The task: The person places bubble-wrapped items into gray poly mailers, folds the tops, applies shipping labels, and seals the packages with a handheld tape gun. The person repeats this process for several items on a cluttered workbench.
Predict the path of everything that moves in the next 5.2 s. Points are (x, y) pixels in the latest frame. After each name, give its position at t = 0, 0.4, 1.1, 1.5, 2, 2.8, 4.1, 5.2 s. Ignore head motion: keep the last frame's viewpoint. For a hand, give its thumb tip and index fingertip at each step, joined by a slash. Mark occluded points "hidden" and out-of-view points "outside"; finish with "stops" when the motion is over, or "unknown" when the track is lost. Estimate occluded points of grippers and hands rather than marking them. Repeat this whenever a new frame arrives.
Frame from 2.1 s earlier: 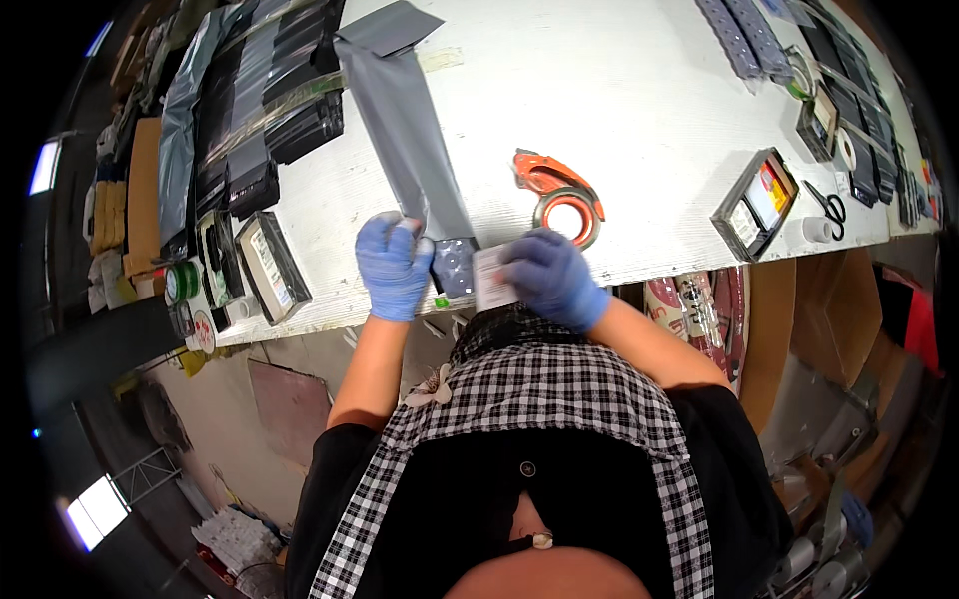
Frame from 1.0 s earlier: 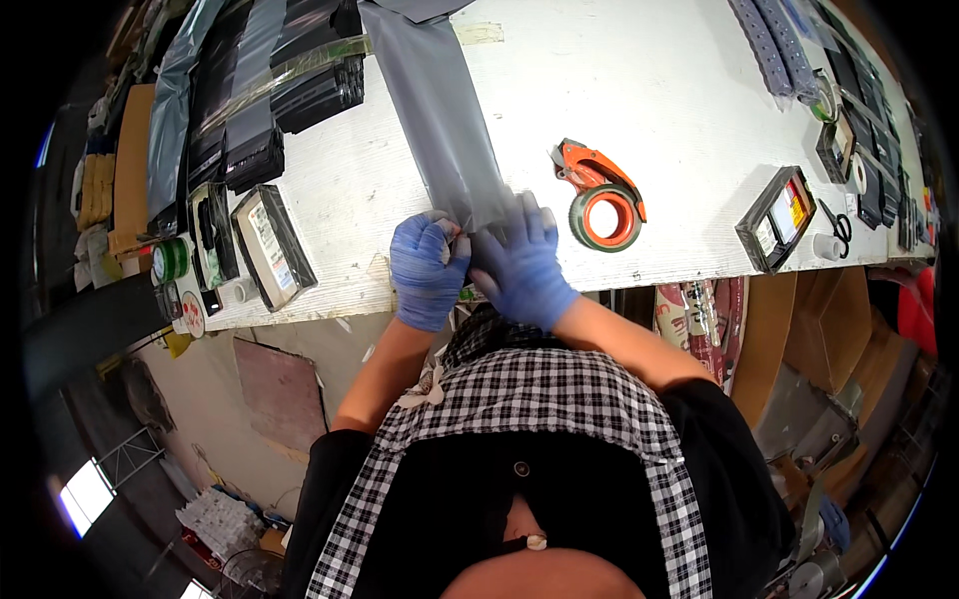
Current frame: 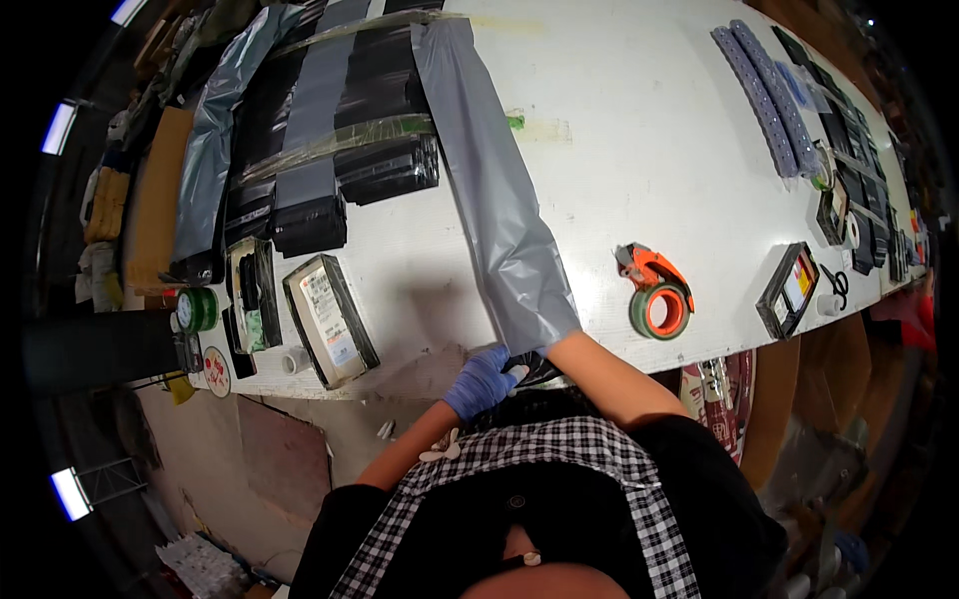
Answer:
gray poly mailer: (491, 183) (501, 238) (506, 267) (510, 273) (499, 245) (507, 315) (496, 336) (496, 336)
white shipping label: (328, 317) (328, 317) (328, 317) (328, 317) (328, 317) (328, 317) (497, 362) (546, 367)
left hand: (523, 369)/(519, 355) (511, 410)/(507, 412) (502, 423)/(499, 411) (449, 396)/(454, 377) (477, 319)/(482, 315) (516, 361)/(485, 329) (504, 416)/(504, 396) (506, 425)/(505, 417)
right hand: (503, 294)/(499, 290) (564, 386)/(578, 375) (505, 425)/(509, 415) (653, 413)/(657, 405) (553, 326)/(546, 317) (541, 358)/(562, 309) (512, 371)/(505, 350) (548, 384)/(552, 354)

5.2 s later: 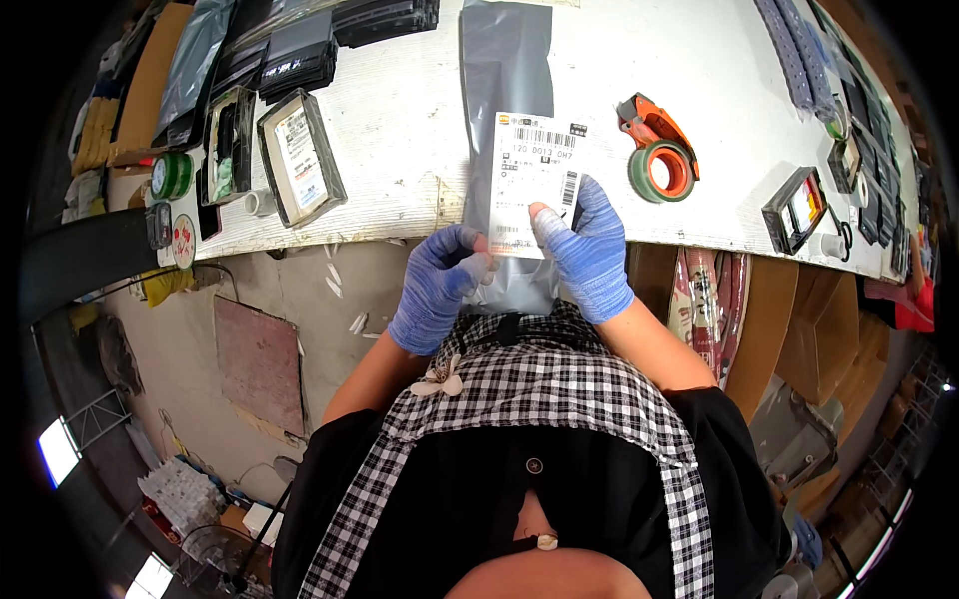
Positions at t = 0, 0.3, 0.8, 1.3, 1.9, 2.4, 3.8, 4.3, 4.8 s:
gray poly mailer: (487, 142) (487, 142) (487, 142) (487, 142) (487, 142) (512, 131) (501, 167) (493, 165) (504, 199)
orange tape gun: (659, 148) (659, 148) (659, 148) (659, 148) (659, 148) (659, 148) (548, 275) (587, 265) (535, 268)
white shipping label: (535, 183) (498, 216) (536, 222) (504, 128) (626, 29) (510, 78) (512, 114) (514, 120) (518, 132)
left hand: (482, 259)/(481, 251) (489, 264)/(484, 253) (453, 282)/(447, 281) (511, 205)/(480, 157) (356, 308)/(335, 292) (508, 302)/(485, 269) (465, 223)/(472, 229) (464, 223)/(431, 187) (464, 251)/(484, 258)
right hand: (536, 209)/(542, 181) (506, 256)/(509, 192) (598, 185)/(580, 186) (574, 105)/(554, 108) (665, 41)/(659, 38) (470, 77)/(494, 34) (567, 303)/(575, 255) (606, 294)/(613, 248) (547, 297)/(555, 249)

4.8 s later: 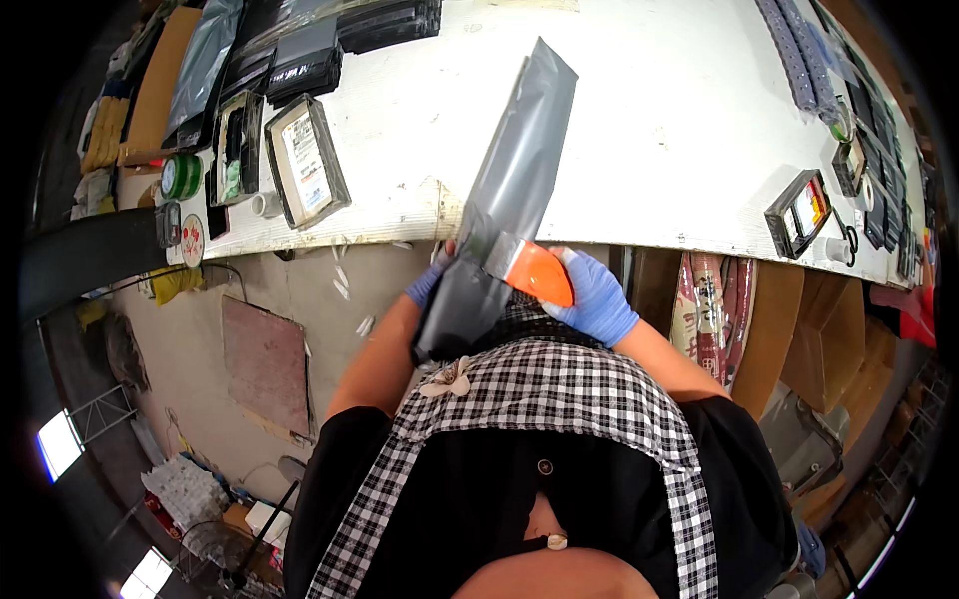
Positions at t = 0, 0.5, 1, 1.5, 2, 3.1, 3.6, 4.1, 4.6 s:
gray poly mailer: (502, 202) (464, 172) (478, 210) (440, 192) (434, 149) hidden hidden hidden hidden
gray poly mailer: outside outside outside outside outside outside outside outside (330, 14)
orange tape gun: (533, 271) (435, 240) (525, 268) (617, 217) (705, 145) stops
bubble-wrapped roll: hidden hidden hidden hidden hidden (802, 30) (788, 48) (610, 51) (564, 55)
white shipping label: (518, 136) (522, 149) (526, 162) (459, 100) (450, 66) hidden hidden hidden hidden
left hand: (464, 254)/(485, 261) (460, 269)/(422, 246) (449, 281)/(455, 260) (419, 237)/(454, 252) (412, 209)/(431, 215) (604, 57)/(605, 24) (612, 197)/(595, 193) (388, 48)/(386, 32) (302, 69)/(302, 61)
right hand: (545, 300)/(554, 252) (465, 267)/(452, 206) (546, 299)/(527, 262) (640, 229)/(625, 189) (481, 266)/(471, 225) outside/(812, 6) (787, 69)/(792, 76) (631, 137)/(645, 123) (571, 122)/(594, 86)

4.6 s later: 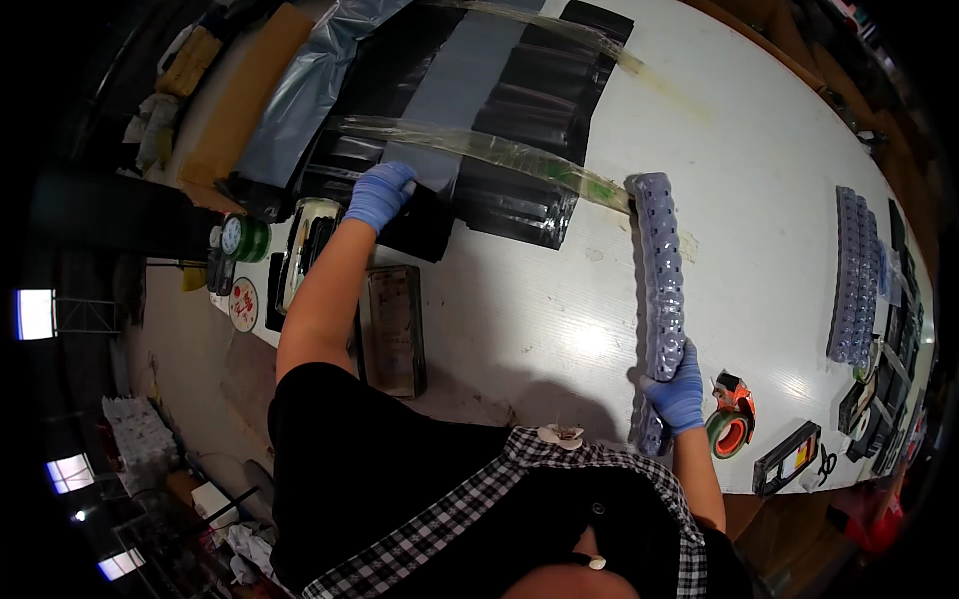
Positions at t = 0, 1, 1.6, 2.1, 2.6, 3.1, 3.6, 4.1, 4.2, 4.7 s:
gray poly mailer: (445, 97) outside (665, 259) (671, 247) (663, 187) (639, 314) (646, 303) (607, 265) (598, 264) (600, 190)
bubble-wrapped roll: (661, 299) (741, 397) (631, 449) (650, 458) (625, 382) (584, 460) hidden hidden hidden hidden
right hand: (639, 376)/(672, 338) (707, 492)/(746, 416) (607, 537)/(651, 499) (611, 531)/(661, 483) (677, 313)/(691, 306) (610, 463)/(612, 461) (613, 469)/(632, 439) (632, 450)/(633, 445) (658, 464)/(659, 458) (759, 457)/(762, 456)

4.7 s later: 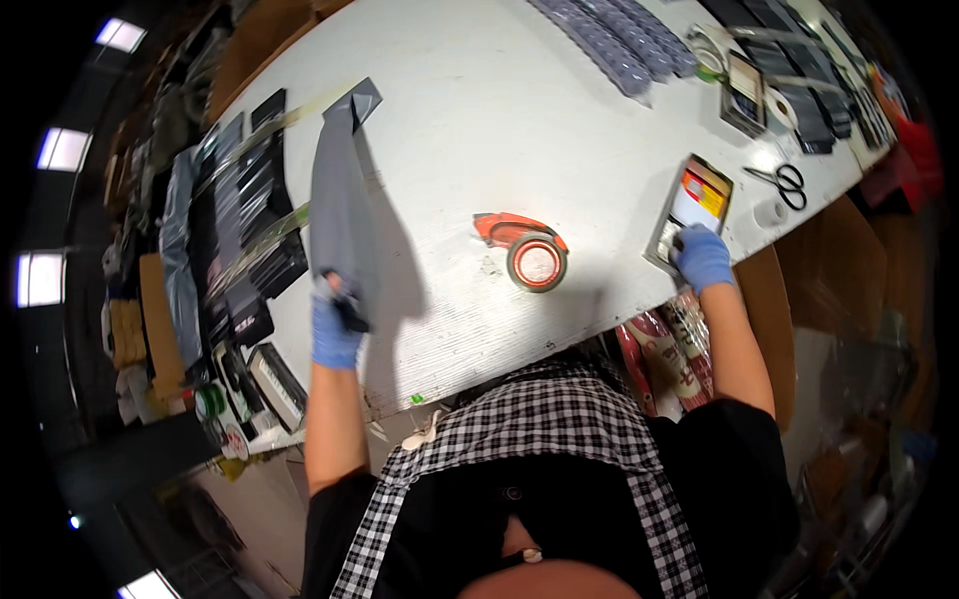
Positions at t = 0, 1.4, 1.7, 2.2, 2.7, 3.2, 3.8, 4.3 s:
gray poly mailer: (342, 202) (359, 235) (367, 236) (397, 234) (389, 244) (408, 299) (411, 302) (399, 299)
small printed card: (674, 243) (416, 361) hidden hidden hidden hidden hidden hidden
left hand: (341, 273)/(358, 262) (412, 333)/(406, 321) (415, 331)/(408, 315) (437, 361)/(432, 353) (434, 383)/(432, 385) (438, 423)/(438, 426) (443, 432)/(440, 421) (390, 332)/(392, 331)
right hand: (678, 250)/(685, 247) (434, 343)/(432, 336) (434, 333)/(431, 314) (445, 367)/(442, 353) (442, 369)/(442, 356) (504, 398)/(508, 391) (504, 430)/(507, 420) (449, 329)/(441, 325)

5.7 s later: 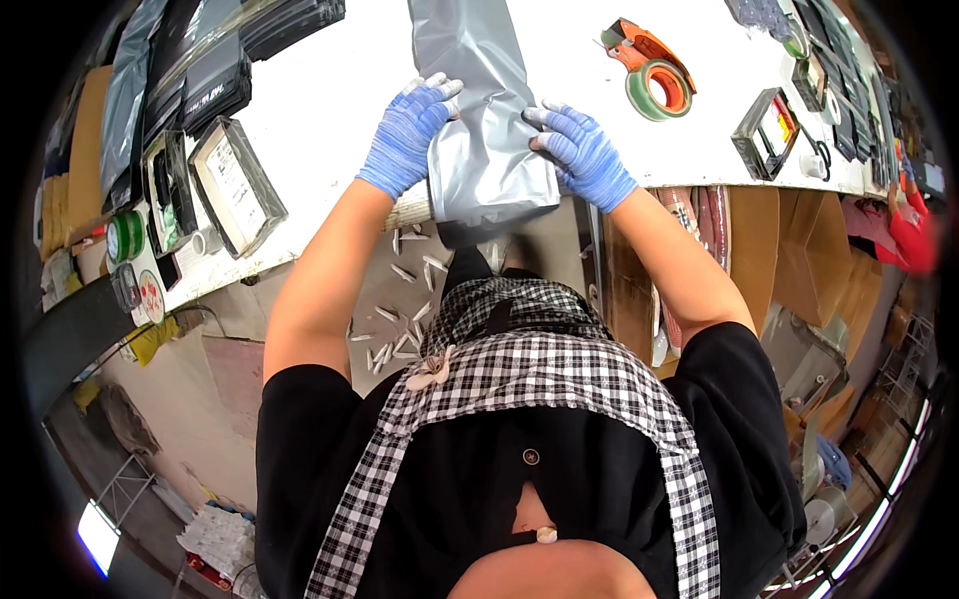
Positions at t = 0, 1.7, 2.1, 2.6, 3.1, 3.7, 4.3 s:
gray poly mailer: (482, 97) (475, 80) (471, 70) (460, 51) (467, 96) (467, 83) (450, 79)
white shipping label: (235, 186) (235, 186) (235, 186) (235, 186) (235, 186) (217, 169) (233, 184)
left hand: (439, 123)/(459, 109) (451, 204)/(454, 164) (421, 113)/(436, 88) (445, 161)/(450, 153) (431, 115)/(426, 121) (259, 179)/(250, 164) (249, 203)/(241, 209)
right hand: (543, 149)/(536, 139) (590, 306)/(596, 297) (627, 190)/(630, 165) (534, 148)/(527, 148) (509, 82)/(527, 82) (518, 130)/(536, 70) (507, 135)/(506, 96)

